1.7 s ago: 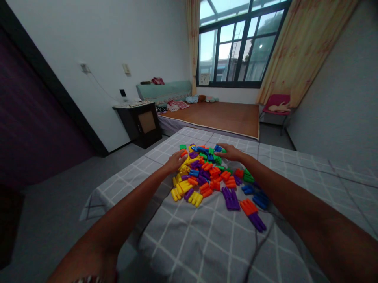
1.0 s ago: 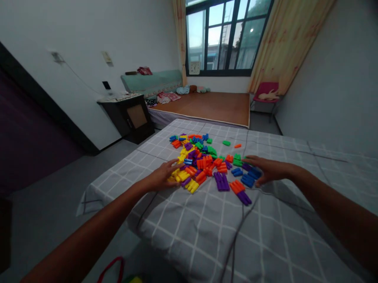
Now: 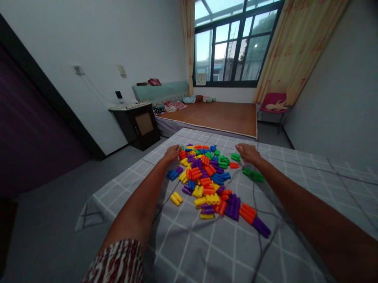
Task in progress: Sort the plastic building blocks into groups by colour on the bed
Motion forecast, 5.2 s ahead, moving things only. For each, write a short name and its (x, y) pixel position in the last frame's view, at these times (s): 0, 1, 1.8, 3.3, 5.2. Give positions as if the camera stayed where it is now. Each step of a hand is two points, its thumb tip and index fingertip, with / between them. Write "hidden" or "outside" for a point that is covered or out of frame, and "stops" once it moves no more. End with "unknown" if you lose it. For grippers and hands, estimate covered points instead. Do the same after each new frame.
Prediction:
pile of colourful plastic blocks: (204, 175) (211, 182) (249, 202) (277, 206) (281, 209)
left hand: (184, 145)/(183, 151) (202, 160)/(203, 158) (207, 167)/(210, 163) (208, 145)/(207, 148) unknown
right hand: (233, 146)/(233, 147) (203, 152)/(204, 154) unknown

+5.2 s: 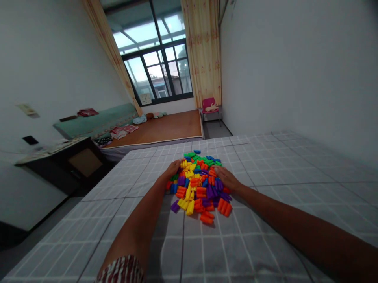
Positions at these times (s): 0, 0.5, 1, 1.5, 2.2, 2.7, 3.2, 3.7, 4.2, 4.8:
pile of colourful plastic blocks: (198, 185) (197, 181) (201, 188) (203, 188) (200, 191) (192, 187) (191, 188) (194, 179) (192, 179) (187, 179)
right hand: (216, 168)/(211, 167) (210, 163)/(209, 164) (222, 168)/(218, 168) (220, 168)/(216, 170) (218, 174)/(213, 171) (218, 171)/(214, 170) (212, 176)/(206, 171) (186, 202)/(180, 191) (215, 189)/(212, 177) (230, 164)/(227, 163)

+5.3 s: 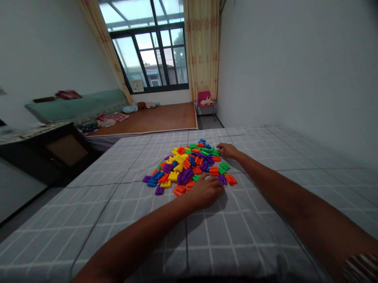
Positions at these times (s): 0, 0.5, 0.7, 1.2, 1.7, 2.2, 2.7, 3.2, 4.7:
pile of colourful plastic blocks: (186, 166) (186, 166) (186, 166) (186, 166) (186, 166) (186, 166) (186, 166) (186, 166) (180, 159)
green plastic block: (231, 154) (231, 154) (231, 150) (242, 148) (214, 162) hidden hidden hidden hidden
left hand: (219, 194)/(222, 192) (219, 191)/(224, 189) (219, 191)/(224, 189) (219, 192)/(224, 189) (220, 192)/(226, 189) (221, 193)/(226, 189) (219, 191)/(224, 189) (215, 188)/(222, 186) (203, 168)/(208, 165)
right hand: (218, 152)/(216, 149) (232, 146)/(226, 144) (231, 153)/(228, 148) (243, 152)/(238, 145) (218, 166)/(212, 161) (197, 165)/(194, 159) (237, 147)/(230, 144) (236, 153)/(233, 148) (236, 152)/(233, 147)

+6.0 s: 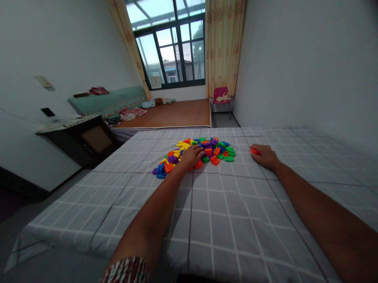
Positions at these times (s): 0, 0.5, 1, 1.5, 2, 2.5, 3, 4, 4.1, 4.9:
yellow plastic block: hidden hidden hidden hidden (237, 160) (245, 150) (253, 140) (249, 144) stops
left hand: (203, 153)/(204, 149) (202, 154)/(202, 151) (191, 149)/(191, 154) (191, 149)/(191, 153) (191, 149)/(190, 153) (190, 149)/(189, 154) (190, 150)/(189, 154) (191, 149)/(190, 155) (190, 148)/(190, 153) (224, 177)/(229, 178)
right hand: (252, 153)/(250, 146) (207, 155)/(203, 152) (199, 143)/(198, 142) (200, 146)/(198, 145) (234, 153)/(233, 153) (245, 153)/(244, 150) (252, 143)/(251, 138) (226, 148)/(223, 146) (222, 151)/(218, 148) (228, 153)/(227, 150)

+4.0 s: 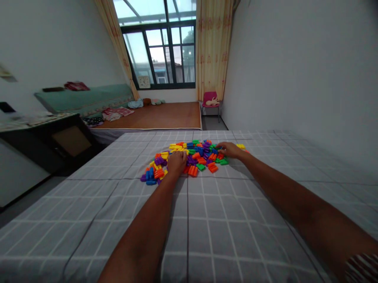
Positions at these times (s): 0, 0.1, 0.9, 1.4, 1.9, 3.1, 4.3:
yellow plastic block: (241, 146) (241, 146) (241, 146) (241, 146) (241, 146) (247, 164) hidden
left hand: (185, 152)/(184, 158) (184, 151)/(184, 156) (219, 180)/(224, 180) (214, 177)/(218, 178) (209, 171)/(213, 171) stops
right hand: (219, 151)/(216, 148) (216, 153)/(212, 150) (221, 155)/(220, 152) (222, 154)/(219, 155) (219, 161)/(214, 156) (245, 167)/(244, 161) (214, 160)/(213, 159)

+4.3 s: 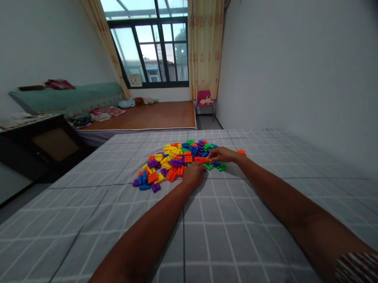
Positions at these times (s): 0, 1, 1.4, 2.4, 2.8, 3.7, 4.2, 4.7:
purple plastic block: hidden hidden hidden hidden hidden (235, 146) (256, 146) (257, 151)
left hand: (202, 172)/(208, 171) (200, 167)/(205, 167) (202, 169)/(205, 170) (206, 166)/(205, 159) (204, 166)/(206, 159) (200, 166)/(203, 162) (200, 169)/(206, 164) (200, 168)/(206, 164)
right hand: (210, 161)/(209, 159) (225, 160)/(220, 159) (205, 152)/(201, 149) (218, 161)/(211, 157) (221, 155)/(214, 154) (232, 151)/(229, 146) (256, 150)/(253, 145) (260, 156)/(253, 150)

